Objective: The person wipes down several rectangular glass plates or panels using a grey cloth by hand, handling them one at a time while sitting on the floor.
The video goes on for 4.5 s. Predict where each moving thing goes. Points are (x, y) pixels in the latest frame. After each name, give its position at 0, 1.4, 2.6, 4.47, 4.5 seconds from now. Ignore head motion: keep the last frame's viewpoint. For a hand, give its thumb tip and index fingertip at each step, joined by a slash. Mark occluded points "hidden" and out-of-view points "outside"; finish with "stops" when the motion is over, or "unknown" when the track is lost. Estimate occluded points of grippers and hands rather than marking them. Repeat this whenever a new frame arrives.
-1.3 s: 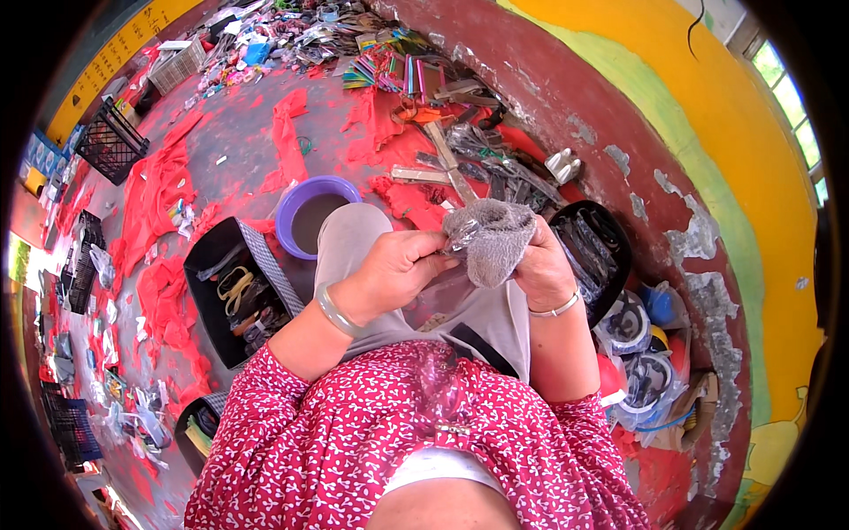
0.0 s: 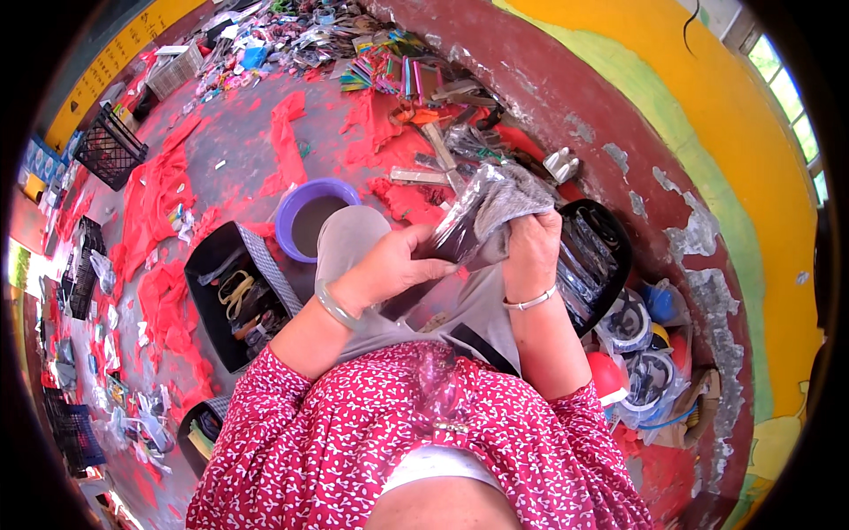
grey cloth: (512, 201) (502, 232) (492, 207) (444, 210) (441, 206)
black strip in clear plastic sleeve: (460, 223) (462, 227) (483, 230) (358, 211) (371, 214)
left hand: (451, 260)/(456, 242) (446, 266)/(460, 246) (450, 275)/(456, 275) (346, 183)/(376, 183) (363, 191)/(393, 193)
right hand: (508, 195)/(503, 178) (505, 209)/(495, 198) (505, 187)/(500, 181) (457, 209)/(442, 204) (454, 204)/(439, 198)

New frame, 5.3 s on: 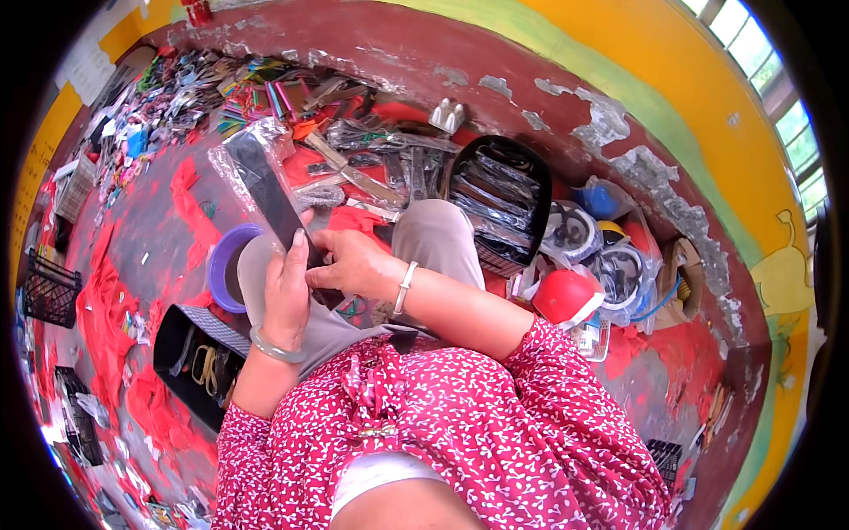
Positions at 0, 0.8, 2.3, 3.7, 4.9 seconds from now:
grey cloth: hidden (290, 194) (305, 199) (307, 247) (286, 196)
black strip in clear plastic sleeve: (275, 201) (507, 231) hidden hidden hidden
white strip in clear plastic sleeve: (374, 209) (374, 209) (374, 209) (341, 129) (224, 162)
left hand: (297, 235)/(313, 216) (254, 189)/(277, 185) (273, 192)/(294, 194) (282, 200)/(301, 204) (239, 161)/(248, 151)
right hand: (309, 277)/(312, 258) (506, 229)/(503, 231) (442, 196)/(442, 197) (396, 137)/(383, 149) (294, 172)/(286, 159)

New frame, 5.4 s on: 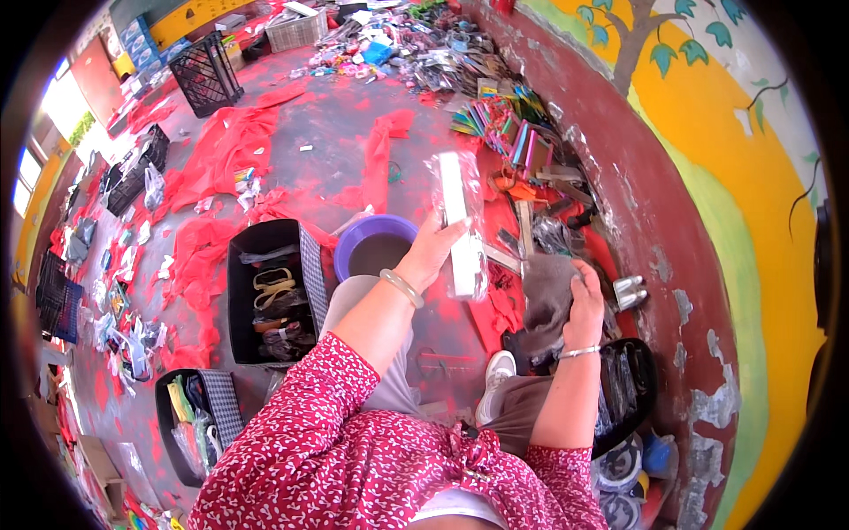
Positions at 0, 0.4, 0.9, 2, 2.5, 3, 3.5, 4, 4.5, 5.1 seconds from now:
grey cloth: (547, 302) (569, 223) (501, 279) (524, 273) (563, 273) (587, 278) (561, 271) (526, 261) (552, 265) (487, 282)
white strip in clear plastic sleeve: (459, 225) (499, 271) (514, 248) (530, 283) (536, 299) (537, 300) (532, 297) (532, 257) (564, 252) (484, 252)
left hand: (469, 220)/(470, 210) (511, 281)/(517, 268) (504, 272)/(514, 262) (515, 308)/(526, 286) (515, 322)/(520, 309) (510, 318)/(513, 309) (511, 316)/(512, 309) (504, 284)/(512, 275) (479, 224)/(487, 228) (480, 218)/(492, 226)
right hand: (575, 278)/(573, 263) (545, 269)/(546, 246) (510, 296)/(503, 265) (540, 267)/(542, 255) (583, 265)/(584, 256) (609, 267)/(600, 259) (577, 257)/(573, 254) (511, 266)/(515, 256) (551, 262)/(546, 252) (487, 291)/(482, 288)

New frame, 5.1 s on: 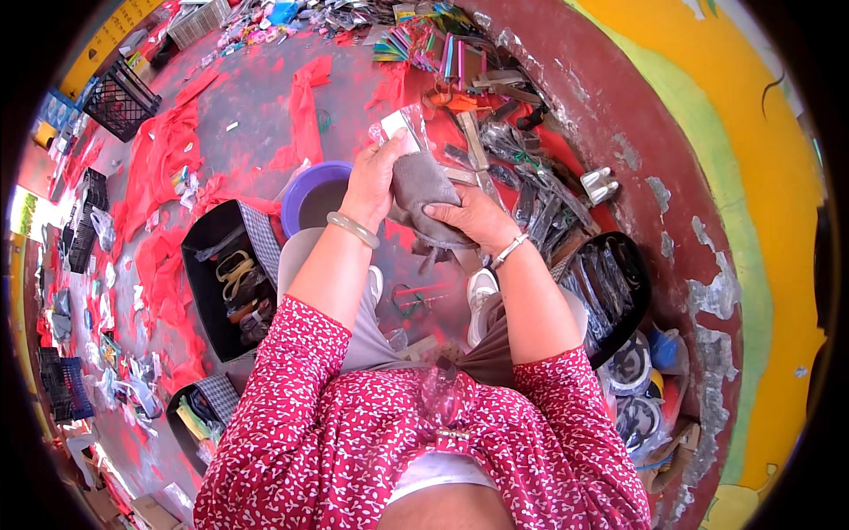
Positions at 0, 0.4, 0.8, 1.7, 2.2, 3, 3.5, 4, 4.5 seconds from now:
grey cloth: (427, 201) (419, 225) (430, 216) (489, 174) (474, 199) (486, 198) (462, 204) (483, 205) (531, 176)
white strip in clear plastic sleeve: (415, 170) (403, 176) (387, 161) (355, 135) (414, 147) (421, 166) (445, 153) (475, 166) (466, 175)
left hand: (400, 133)/(418, 139) (367, 124)/(383, 124) (344, 119)/(368, 113) (348, 126)/(356, 119) (416, 147)/(424, 142) (425, 159)/(432, 158) (442, 169)/(453, 167) (470, 193)/(472, 188) (458, 195)/(459, 195)
right hand: (428, 211)/(424, 209) (436, 249)/(430, 224) (440, 231)/(438, 205) (536, 168)/(519, 171) (496, 204)/(473, 175) (508, 184)/(497, 166) (457, 179)/(476, 144) (499, 161)/(496, 167) (566, 148)/(535, 147)

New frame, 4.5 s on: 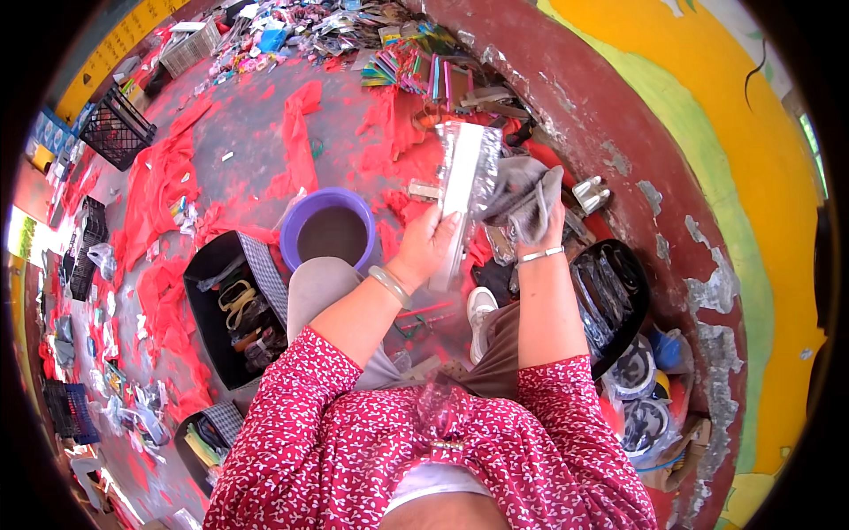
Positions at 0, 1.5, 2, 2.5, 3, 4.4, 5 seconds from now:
grey cloth: (523, 196) (508, 202) (436, 248) (486, 208) (419, 242) (464, 221) (455, 210)
white strip in clear plastic sleeve: (460, 199) (414, 173) (430, 178) (362, 171) (378, 170) (347, 171) (379, 172)
left hand: (453, 219)/(455, 219) (403, 174)/(415, 174) (426, 188)/(435, 194) (343, 160)/(358, 154) (367, 167)/(381, 165) (350, 164)/(356, 159) (392, 168)/(391, 162)
right hand: (556, 166)/(526, 167) (551, 162)/(499, 155) (437, 200)/(454, 209) (532, 165)/(500, 175) (417, 227)/(421, 207) (494, 189)/(470, 188) (486, 183)/(461, 179)

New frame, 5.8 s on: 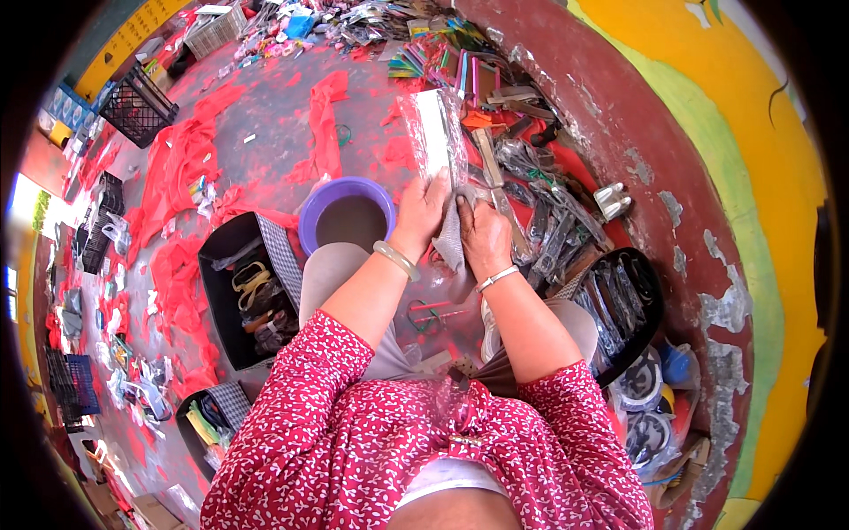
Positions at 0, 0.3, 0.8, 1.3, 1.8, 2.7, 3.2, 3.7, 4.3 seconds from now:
grey cloth: (452, 238) (485, 230) (437, 261) (446, 264) (487, 219) (529, 219) (546, 229) (536, 208) (507, 234)
white strip in clear plastic sleeve: (435, 162) (390, 169) (381, 158) (393, 169) (383, 169) (498, 232) (503, 238) (468, 196) (487, 231)
left hand: (442, 172)/(448, 172) (394, 157)/(406, 162) (383, 157)/(394, 159) (388, 166)/(397, 163) (374, 153)/(383, 152) (500, 237)/(495, 235) (499, 247)/(497, 248) (468, 197)/(473, 200) (491, 240)/(490, 240)
right hand: (461, 199)/(469, 203) (489, 185)/(480, 193) (442, 215)/(443, 194) (469, 198)/(451, 225) (532, 178)/(501, 177) (545, 168)/(539, 183) (585, 174)/(566, 188) (588, 176)/(546, 164) (532, 176)/(534, 177)

